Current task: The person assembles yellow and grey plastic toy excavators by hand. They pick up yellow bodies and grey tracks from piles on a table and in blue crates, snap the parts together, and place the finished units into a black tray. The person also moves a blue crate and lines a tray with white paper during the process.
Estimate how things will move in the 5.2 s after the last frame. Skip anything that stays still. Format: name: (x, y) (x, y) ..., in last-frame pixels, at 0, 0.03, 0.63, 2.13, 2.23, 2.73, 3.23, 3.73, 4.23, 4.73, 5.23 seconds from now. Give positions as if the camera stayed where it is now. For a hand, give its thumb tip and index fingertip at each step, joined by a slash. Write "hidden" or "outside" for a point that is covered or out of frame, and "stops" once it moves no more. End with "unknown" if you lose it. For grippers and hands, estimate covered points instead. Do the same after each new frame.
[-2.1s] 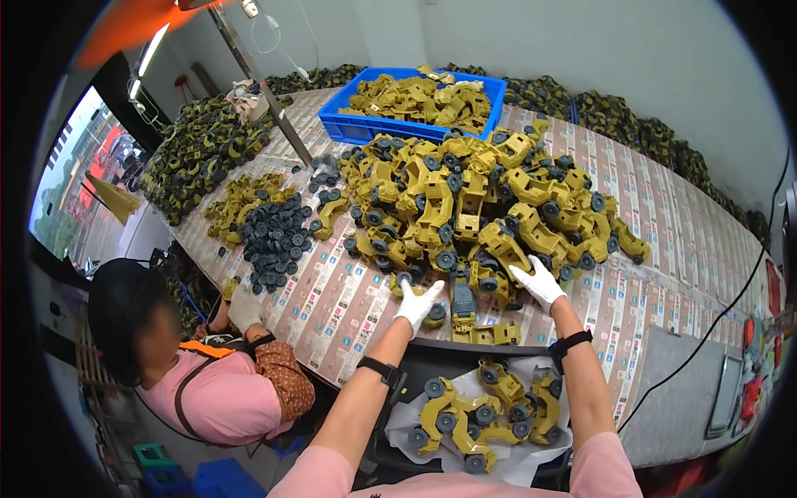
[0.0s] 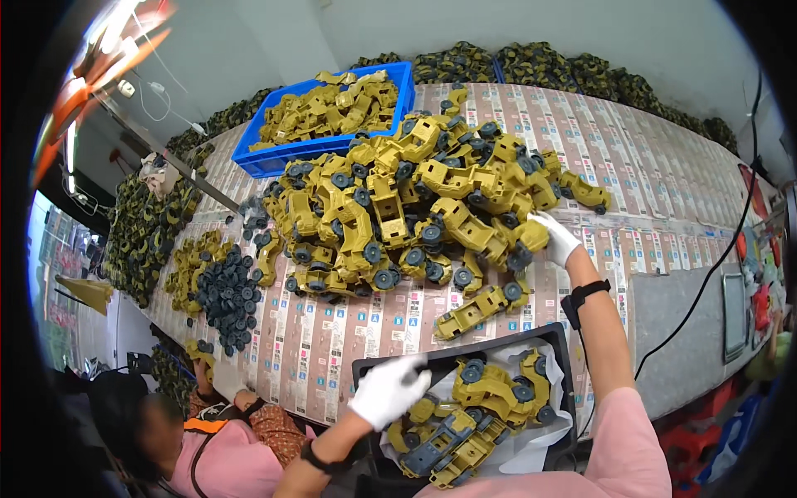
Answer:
bunch of yellow toy bodies: (483, 247) (480, 250) (467, 259) (471, 424) (473, 428) (484, 437) (457, 423) (457, 423) (457, 423) hidden hidden
bunch of yellow toy bodies: hidden hidden hidden (443, 304) (443, 304) (443, 304) (440, 295) (434, 298) (437, 314) (478, 389) (489, 390)
left hand: (430, 379)/(422, 355) (431, 361)/(417, 337) (424, 254)/(444, 257) (447, 426)/(438, 405) (425, 431)/(419, 410) (439, 455)/(427, 434) (352, 322)/(333, 315) (379, 290)/(389, 285) (385, 326)/(388, 304) (443, 414)/(436, 382) (432, 393)/(431, 387)
right hand: (533, 212)/(527, 214) (532, 218)/(526, 218) (492, 241)/(505, 229) (501, 425)/(517, 381) (507, 431)/(519, 393) (530, 449)/(548, 409) (524, 279)/(527, 286) (463, 284)/(462, 286) (467, 319)/(475, 283) (513, 392)/(507, 359) (541, 395)/(560, 376)

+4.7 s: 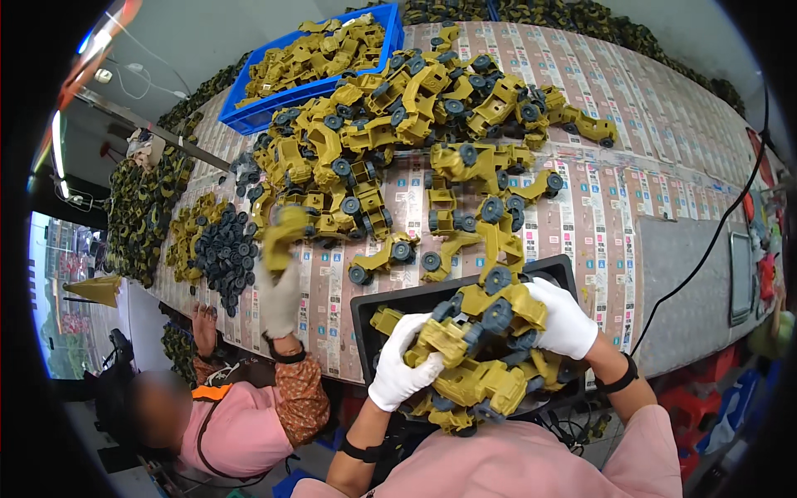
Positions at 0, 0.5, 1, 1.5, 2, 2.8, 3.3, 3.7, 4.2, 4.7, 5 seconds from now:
black plastic tray: (468, 346) (468, 346) (468, 346) (473, 348) (459, 392) (394, 496) outside outside outside outside outside
bunch of yellow toy bodies: (479, 330) (491, 331) (486, 335) (475, 339) (464, 382) (391, 493) outside outside outside outside outside
left hand: (443, 357)/(435, 323) (432, 336)/(430, 329) (404, 317)/(404, 308) (365, 372)/(365, 365) (367, 410)/(382, 407) outside outside outside outside outside outside
right hand: (517, 333)/(510, 297) (546, 338)/(567, 317) (573, 309)/(577, 301) (588, 325)/(574, 321) (586, 337)/(568, 335) (386, 436)/(387, 440) (339, 470)/(345, 475) outside outside outside outside

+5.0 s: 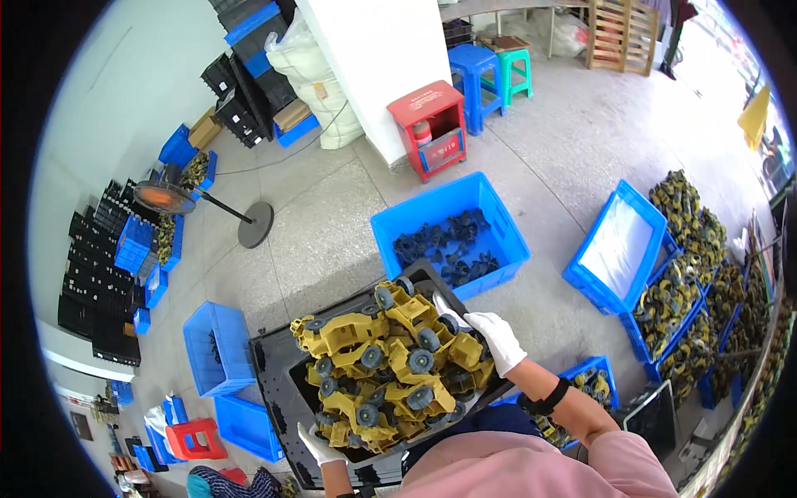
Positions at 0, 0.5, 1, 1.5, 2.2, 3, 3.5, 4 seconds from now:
black plastic tray: (392, 367) (369, 349) (363, 354) (385, 376) (369, 383) (360, 374) stops
large blue crate of grey parts: (448, 239) (448, 239) (448, 239) (448, 239) (448, 239) (448, 239) (465, 239) (442, 231)
bunch of yellow toy bodies: (389, 361) (365, 347) (357, 354) (379, 379) (363, 383) (356, 376) stops
left hand: (296, 428)/(321, 419) (307, 430)/(319, 421) (352, 465)/(368, 449) (403, 465)/(412, 445) (398, 452)/(401, 438) (405, 454)/(416, 453) (458, 337)/(462, 337) (432, 298)/(432, 295)
right hand: (469, 326)/(463, 321) (418, 288)/(420, 288) (395, 283)/(383, 275) (380, 299)/(380, 307) (339, 328)/(349, 334) (359, 316)/(353, 311) (523, 229)/(541, 213) (496, 185)/(494, 180)

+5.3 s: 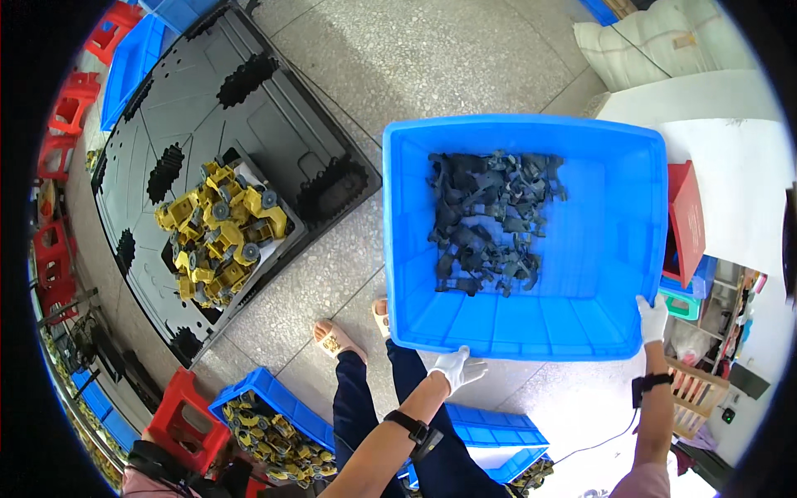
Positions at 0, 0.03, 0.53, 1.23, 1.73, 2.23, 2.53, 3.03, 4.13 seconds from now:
large blue crate of grey parts: (523, 237) (522, 235) (528, 205) (515, 196) (485, 227) (484, 215) (484, 215) (484, 215) (490, 231)
shallow blue tray with white liner: (486, 446) (486, 446) (486, 446) (445, 463) (461, 453) (410, 495) (392, 477) (360, 411) (318, 384)
left hand: (464, 348)/(470, 350) (467, 350)/(473, 353) (367, 381)/(370, 378) (430, 462)/(431, 459) (458, 440)/(462, 435) (426, 489)/(425, 488) (397, 457)/(403, 452) (447, 439)/(445, 435) (405, 434)/(403, 427)
right hand: (639, 302)/(648, 289) (641, 297)/(651, 285) (634, 271)/(634, 264) (581, 279)/(582, 270) (501, 341)/(501, 332) (458, 491)/(430, 477) (433, 449)/(405, 441) (385, 362)/(364, 347) (524, 328)/(512, 335)

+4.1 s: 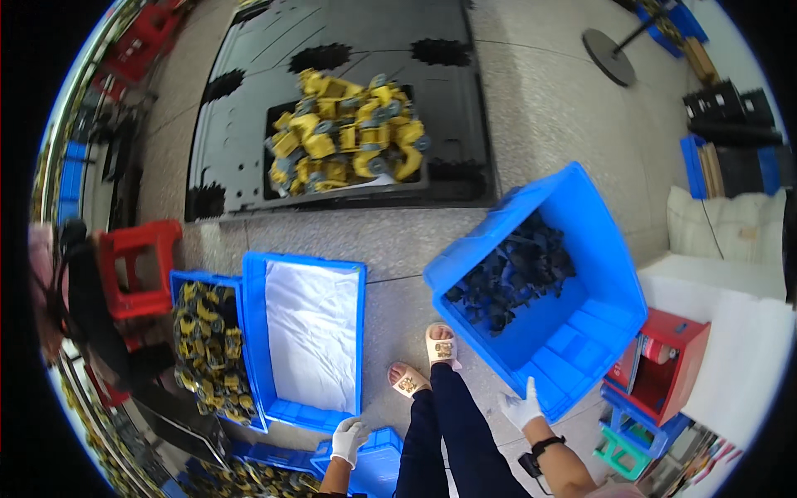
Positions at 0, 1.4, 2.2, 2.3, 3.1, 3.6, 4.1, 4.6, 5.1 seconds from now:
large blue crate of grey parts: (538, 289) (575, 254) (597, 208) (598, 202) (552, 48) (508, 4) outside outside outside
left hand: (359, 425)/(358, 419) (417, 285)/(423, 275) (472, 292)/(462, 287) (472, 289)/(463, 286) (488, 207)/(488, 214) (501, 156)/(504, 161) (500, 122)/(503, 124) (484, 157)/(487, 159) (356, 207)/(345, 205)
right hand: (523, 381)/(506, 385) (625, 392)/(618, 390) (672, 304)/(690, 272) (673, 300)/(691, 266) (630, 89)/(637, 49) (591, 15)/outside outside outside (452, 100)/(446, 87)

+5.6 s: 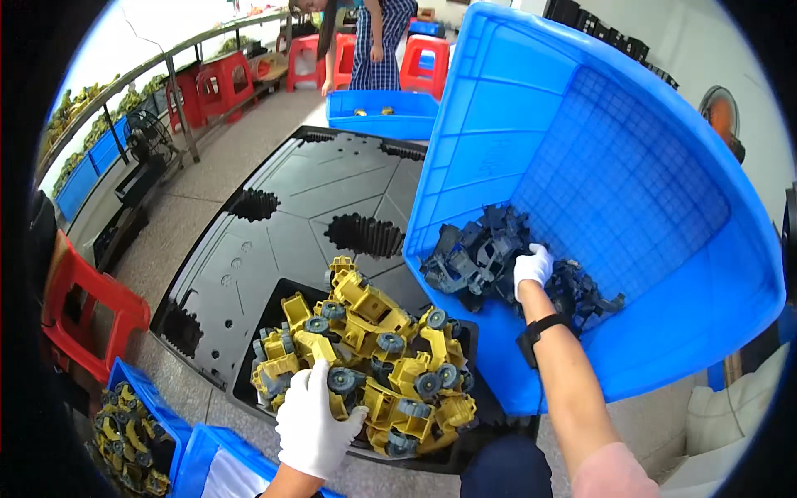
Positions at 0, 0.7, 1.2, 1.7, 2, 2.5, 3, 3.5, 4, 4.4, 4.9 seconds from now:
yellow toy excavator body: (326, 383) (312, 360) (337, 374) (310, 379) (294, 386) (333, 412) (375, 425) (386, 425) (389, 425) (378, 433) (373, 434)
grey plastic toy part: hidden hidden (475, 234) (354, 425) (361, 425) (400, 433) (429, 449) (444, 448) (433, 459) (429, 458) (429, 447)
left hand: (359, 412)/(324, 364) (274, 374)/(262, 354) (286, 341)/(299, 331) (269, 367)/(300, 346) (288, 411)/(287, 337) (344, 451)/(317, 357) (392, 467)/(363, 372) (401, 459)/(381, 380) (370, 420)/(381, 395) (373, 428)/(369, 405) (368, 424)/(365, 400)
right hand: (525, 259)/(530, 246) (507, 260)/(501, 251) (476, 251)/(489, 235) (355, 448)/(360, 402) (373, 437)/(365, 398) (378, 471)/(405, 396) (409, 467)/(435, 413) (419, 465)/(448, 410) (408, 476)/(428, 427) (405, 482)/(418, 425) (408, 470)/(416, 410)

